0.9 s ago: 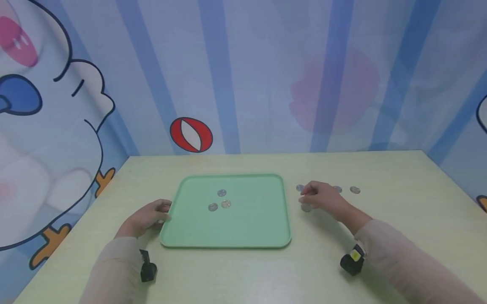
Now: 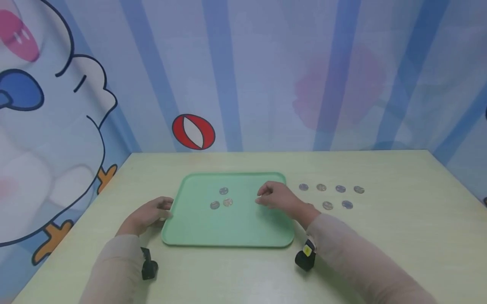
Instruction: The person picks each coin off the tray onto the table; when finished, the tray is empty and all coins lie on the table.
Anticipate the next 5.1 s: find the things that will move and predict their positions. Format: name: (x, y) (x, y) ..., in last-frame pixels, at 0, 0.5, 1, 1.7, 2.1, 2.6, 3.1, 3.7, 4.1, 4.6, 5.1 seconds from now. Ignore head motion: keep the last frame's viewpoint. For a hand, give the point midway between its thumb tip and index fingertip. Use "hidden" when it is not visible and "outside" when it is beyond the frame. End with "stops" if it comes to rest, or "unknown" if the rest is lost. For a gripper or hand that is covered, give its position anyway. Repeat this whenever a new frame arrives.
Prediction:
shiny pale gold coin: (228, 202) (228, 202) (228, 202) (226, 202) (229, 201) (230, 200) (234, 200) (266, 201) (290, 201) (319, 200) (348, 202)
right hand: (256, 194) (240, 193) (231, 194) (229, 196) (230, 196) (232, 194) (236, 193) (265, 195) (286, 195) (315, 194) (339, 196)

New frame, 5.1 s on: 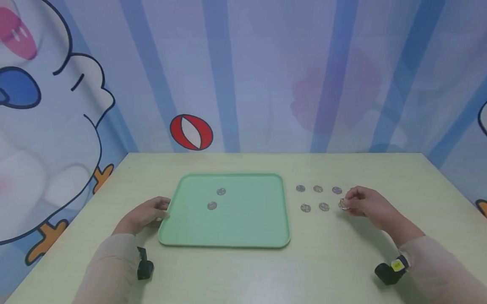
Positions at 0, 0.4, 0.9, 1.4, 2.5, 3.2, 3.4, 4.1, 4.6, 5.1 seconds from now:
shiny pale gold coin: (344, 203) (359, 201) (365, 206) stops
right hand: (335, 197) (349, 196) (355, 200) (352, 203) (342, 193) (296, 183) (284, 182) (248, 190) (227, 194) (214, 199)

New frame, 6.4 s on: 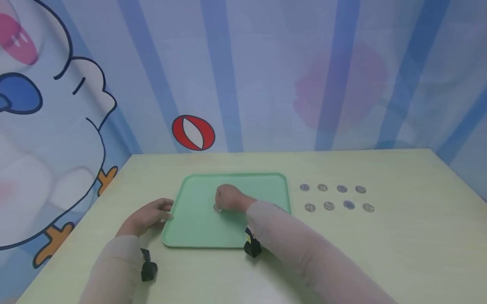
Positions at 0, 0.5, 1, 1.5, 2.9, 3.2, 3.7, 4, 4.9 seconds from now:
dull silver coin: (218, 208) (219, 207) (231, 207) (258, 206) (316, 221) (315, 225) stops
right hand: (220, 201) (219, 201) (231, 201) (257, 200) (309, 212) (308, 215) (309, 216) (308, 215) (284, 201)

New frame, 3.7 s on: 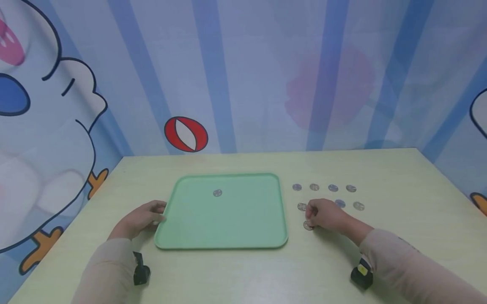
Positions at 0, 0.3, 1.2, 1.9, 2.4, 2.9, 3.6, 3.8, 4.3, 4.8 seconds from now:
bluish silver coin: (218, 193) (218, 193) (218, 193) (218, 193) (218, 193) (218, 193) (217, 194) (217, 194) (222, 191) (230, 184)
right hand: (301, 215) (301, 214) (277, 201) (244, 196) (231, 189) (222, 186) (220, 190) (220, 191) (228, 186) (232, 179)

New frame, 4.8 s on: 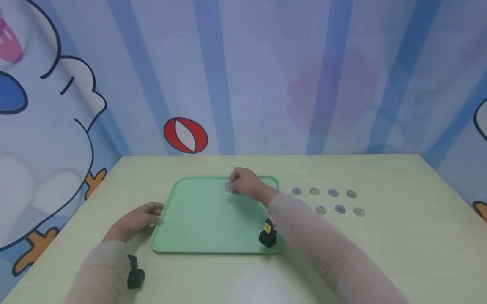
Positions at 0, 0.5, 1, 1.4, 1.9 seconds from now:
bluish silver coin: (229, 187) (242, 192) (277, 199) (309, 203) (328, 216)
right hand: (231, 182) (244, 185) (274, 192) (304, 196) (321, 208)

